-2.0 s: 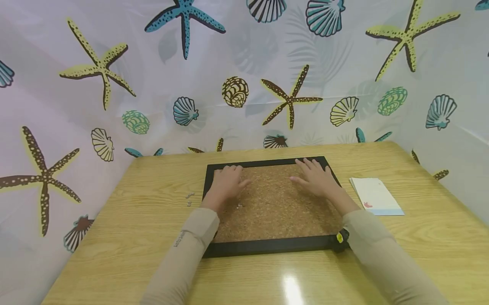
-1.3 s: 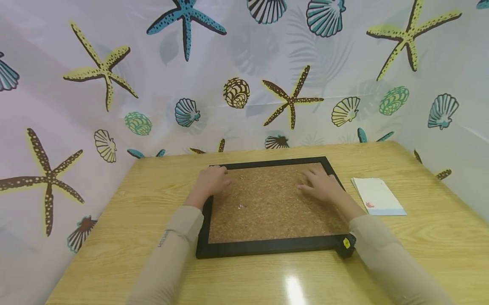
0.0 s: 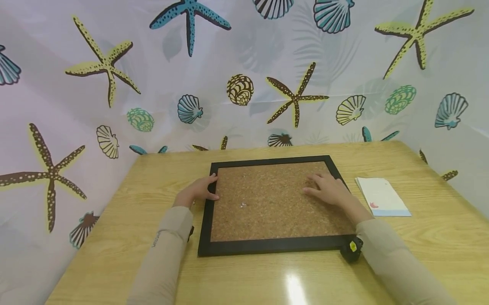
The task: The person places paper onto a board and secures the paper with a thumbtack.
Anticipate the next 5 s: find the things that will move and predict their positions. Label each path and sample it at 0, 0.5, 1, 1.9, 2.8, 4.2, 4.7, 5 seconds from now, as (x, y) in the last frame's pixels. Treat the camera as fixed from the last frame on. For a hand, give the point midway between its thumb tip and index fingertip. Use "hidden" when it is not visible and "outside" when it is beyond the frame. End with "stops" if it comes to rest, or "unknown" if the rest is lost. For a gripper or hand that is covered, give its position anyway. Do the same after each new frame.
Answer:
white note paper with blue border: (384, 197) (384, 197) (384, 197) (377, 195) (377, 195) hidden hidden (378, 186)
right hand: (303, 181) (307, 180) (329, 175) (373, 191) (375, 196) unknown

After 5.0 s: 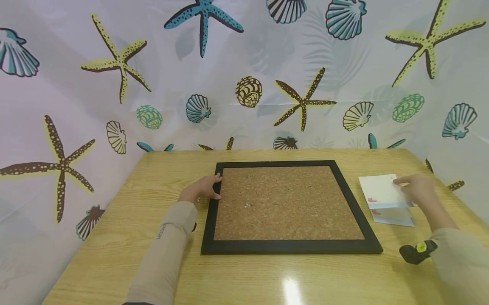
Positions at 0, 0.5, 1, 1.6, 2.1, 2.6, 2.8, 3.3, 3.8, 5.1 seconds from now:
white note paper with blue border: (384, 191) (350, 183) (329, 180) (305, 179) (284, 178) (268, 179) (261, 181) (249, 181) (241, 182) (236, 183)
right hand: (391, 183) (360, 178) (339, 175) (316, 173) (296, 172) (280, 173) (273, 174) (261, 174) (255, 174) (249, 176)

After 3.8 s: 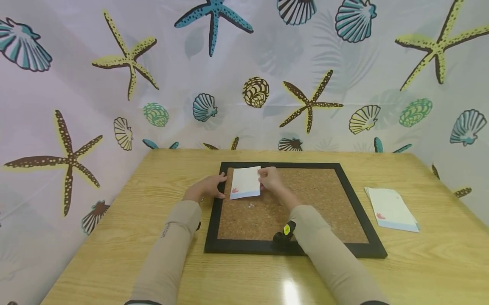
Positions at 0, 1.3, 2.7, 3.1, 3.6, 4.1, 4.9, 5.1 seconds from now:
left hand: (231, 184) (232, 187) (232, 185) (234, 181) (236, 176) (236, 176) (241, 177) (241, 177)
right hand: (259, 174) (253, 177) (248, 180) stops

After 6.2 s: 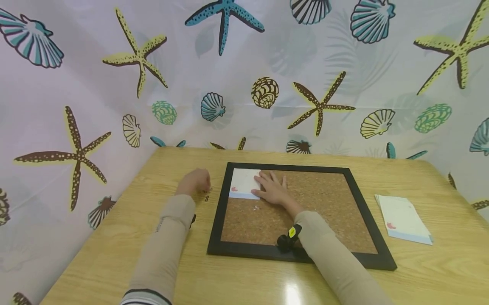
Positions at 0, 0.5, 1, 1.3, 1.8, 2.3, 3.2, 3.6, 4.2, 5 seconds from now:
small metal thumbtack: (210, 188) hidden hidden hidden (234, 179) (243, 175) stops
left hand: (211, 189) (213, 187) (221, 176) (226, 176) (236, 176) (246, 171) (248, 175) stops

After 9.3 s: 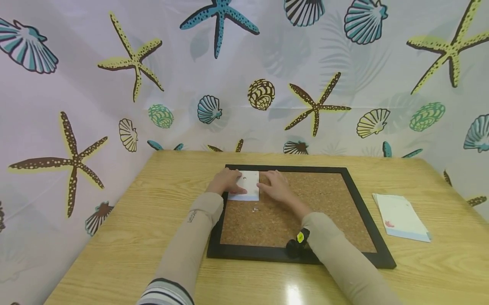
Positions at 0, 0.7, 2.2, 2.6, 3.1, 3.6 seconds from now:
right hand: (260, 177) (268, 176) (293, 178) (299, 178) (308, 179) (320, 179)

